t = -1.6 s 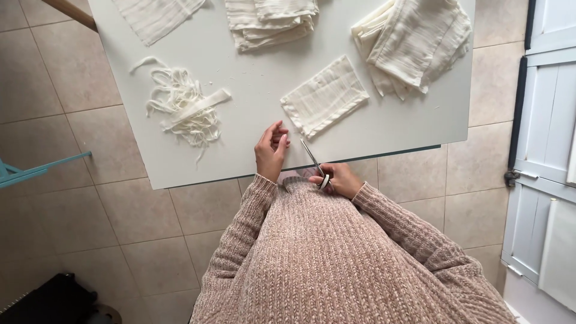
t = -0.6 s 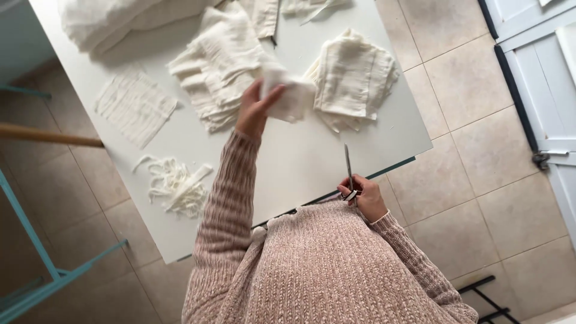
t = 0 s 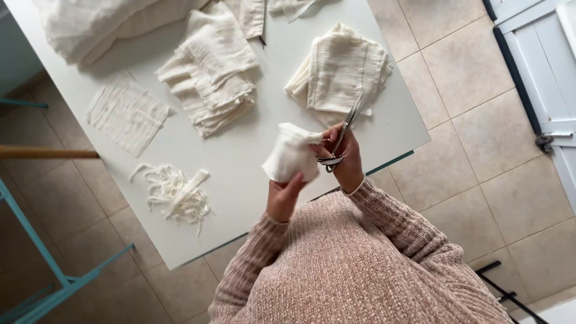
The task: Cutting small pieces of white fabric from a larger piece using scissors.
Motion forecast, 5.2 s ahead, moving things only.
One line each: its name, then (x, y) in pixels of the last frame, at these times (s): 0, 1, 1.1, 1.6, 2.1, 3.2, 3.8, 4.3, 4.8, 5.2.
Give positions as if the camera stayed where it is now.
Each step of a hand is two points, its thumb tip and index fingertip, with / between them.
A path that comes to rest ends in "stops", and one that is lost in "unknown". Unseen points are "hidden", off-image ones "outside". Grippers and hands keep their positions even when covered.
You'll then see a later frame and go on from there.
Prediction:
metal scissors: (340, 140) (252, 150) (248, 153) (283, 161) (298, 183) (291, 188) (281, 185) (269, 185) (265, 179) (262, 176)
small white fabric pouch: (293, 155) (294, 167) (303, 141) (293, 133) (296, 130) (297, 135) (294, 138) (289, 141) stops
left hand: (304, 170)/(299, 150) (296, 175)/(293, 166) (291, 172)/(287, 163) (277, 157)/(278, 159) (283, 161)/(286, 162) (287, 168)/(288, 168) (287, 171)/(288, 170) stops
right hand: (317, 143)/(336, 137) (285, 138)/(287, 128) (279, 133)/(278, 129) (309, 155)/(304, 149) (307, 190)/(309, 186) (302, 200)/(310, 202) (296, 192)/(305, 196) (292, 189)/(301, 193) (298, 184)/(299, 184) (298, 183)/(296, 180)

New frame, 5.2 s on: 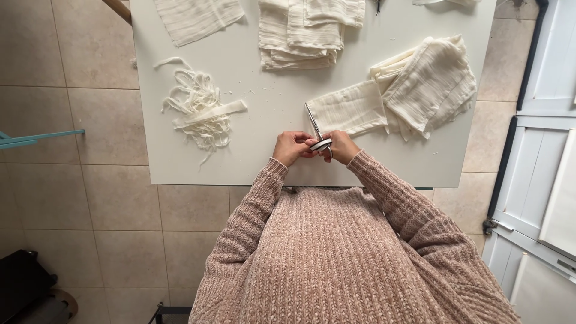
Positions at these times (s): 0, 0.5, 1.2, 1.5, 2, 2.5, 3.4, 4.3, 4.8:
metal scissors: (318, 133) (318, 131) (390, 149) (403, 148) (436, 149) (436, 149) (436, 149) (380, 157) (321, 184)
small white fabric pouch: (347, 111) (348, 111) (366, 97) (359, 102) outside outside stops
small white fabric pouch: (426, 86) (426, 86) (426, 86) (426, 86) (419, 73) (416, 67) (325, 124) (316, 114) (316, 114)
left hand: (314, 142)/(314, 140) (313, 148)/(314, 143) (334, 96)/(325, 67) (329, 99)/(322, 91) outside (361, 106)/(368, 100) (330, 84)/(338, 69) (280, 155)/(282, 145) (292, 162)/(294, 158)
right hand: (318, 155)/(317, 152) (315, 146)/(317, 147) (385, 156)/(373, 142) (379, 153)/(375, 142) (377, 102)/(383, 101) (380, 93)/(385, 94) (348, 132)/(360, 109) (372, 161)/(375, 154) (311, 202)/(316, 193)

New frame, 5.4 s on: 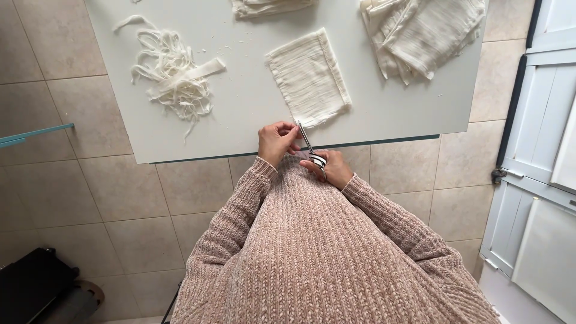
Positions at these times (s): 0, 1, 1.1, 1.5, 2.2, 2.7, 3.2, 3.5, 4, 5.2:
metal scissors: (311, 149) (306, 149) (304, 148) (299, 145) (293, 136) (287, 132) (281, 125) (283, 118) (278, 110) (273, 98)
left hand: (296, 128)/(297, 129) (296, 133)/(297, 132) (296, 133)/(297, 133) (297, 134)/(297, 133) (297, 135)/(297, 134) (297, 137)/(297, 136) (297, 140)/(297, 137) (296, 141)/(297, 139) (296, 140)/(296, 139) (277, 96)/(274, 95)
right hand: (301, 165)/(311, 171) (300, 164)/(312, 170) (300, 162)/(313, 169) (300, 160)/(312, 166) (297, 151)/(308, 157) (294, 146)/(305, 153) (290, 138)/(302, 146) (292, 134)/(303, 143) (287, 129)/(297, 135) (279, 120)/(291, 129)

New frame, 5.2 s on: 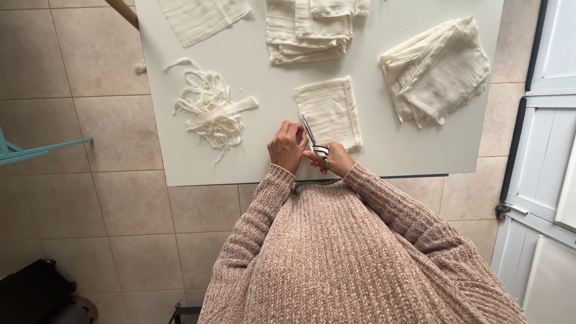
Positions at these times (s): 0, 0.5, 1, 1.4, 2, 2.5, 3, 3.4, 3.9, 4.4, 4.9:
metal scissors: (313, 141) (313, 137) (313, 136) (315, 136) (313, 132) (312, 125) (311, 120) (309, 115) (308, 110) (330, 125) (334, 131)
thin white fabric strip: hidden hidden hidden hidden hidden hidden hidden hidden (298, 116) (268, 118) (257, 121)
left hand: (303, 133)/(300, 132) (305, 136)/(302, 135) (298, 128)/(297, 127) (303, 120)/(304, 121) (302, 122)/(304, 122) (302, 122)/(302, 123) (302, 121)/(302, 122) (302, 122)/(302, 122) (299, 126)/(301, 124) (311, 140)/(313, 122) (301, 124)/(298, 98)
right hand: (305, 155)/(315, 163) (303, 150)/(312, 160) (304, 150)/(313, 159) (305, 149)/(313, 159) (305, 147)/(315, 155) (303, 139)/(312, 146) (302, 133)/(311, 141) (299, 128)/(308, 137) (298, 122)/(308, 131) (324, 130)/(326, 117) (331, 136)/(337, 124)

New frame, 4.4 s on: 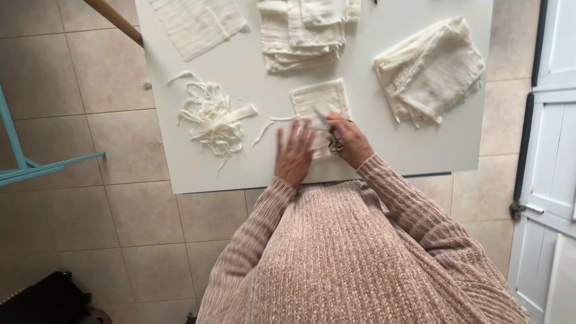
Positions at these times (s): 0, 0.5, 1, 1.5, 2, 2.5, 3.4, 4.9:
metal scissors: (329, 129) (334, 134) (358, 139) (337, 157) (344, 183) (344, 177) (356, 177) (339, 174)
small white fabric pouch: (321, 112) (332, 115) (342, 117) (348, 113) (349, 111) (349, 111) (350, 114) (345, 115)
thin white fabric strip: (269, 123) (257, 126) (255, 139) stops
left hand: (311, 144)/(313, 126) (302, 128)/(297, 103) (306, 147)/(324, 138) (323, 155)/(328, 141) (310, 151)/(309, 139) (316, 145)/(319, 153) (311, 132)/(306, 130) (321, 152)/(321, 154)
right hand: (324, 134)/(326, 121) (332, 139)/(337, 127) (357, 147)/(358, 141) (341, 166)/(341, 156) (336, 192)/(338, 191) (335, 187)/(340, 189) (347, 187)/(348, 185) (332, 183)/(338, 185)

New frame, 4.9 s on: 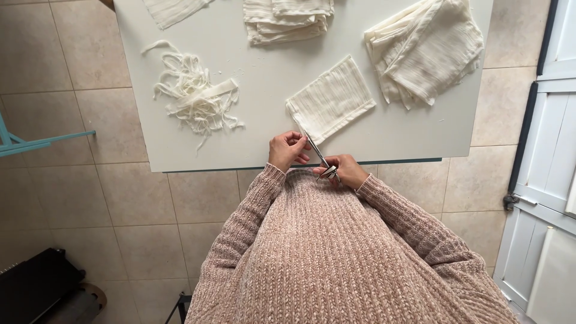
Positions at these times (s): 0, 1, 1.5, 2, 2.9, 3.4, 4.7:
metal scissors: (323, 162) (318, 160) (314, 156) (312, 150) (304, 137) (325, 130) (411, 151)
left hand: (304, 139)/(305, 141) (302, 144)/(303, 146) (302, 146)/(303, 146) (302, 147)/(303, 147) (301, 150)/(304, 149) (248, 134)/(251, 134) (389, 62)/(400, 55)
right hand: (315, 171)/(322, 174) (312, 173)/(321, 177) (305, 169)/(317, 175) (312, 167)/(310, 167) (314, 158)/(304, 155) (313, 137)/(319, 132) (395, 148)/(403, 144)

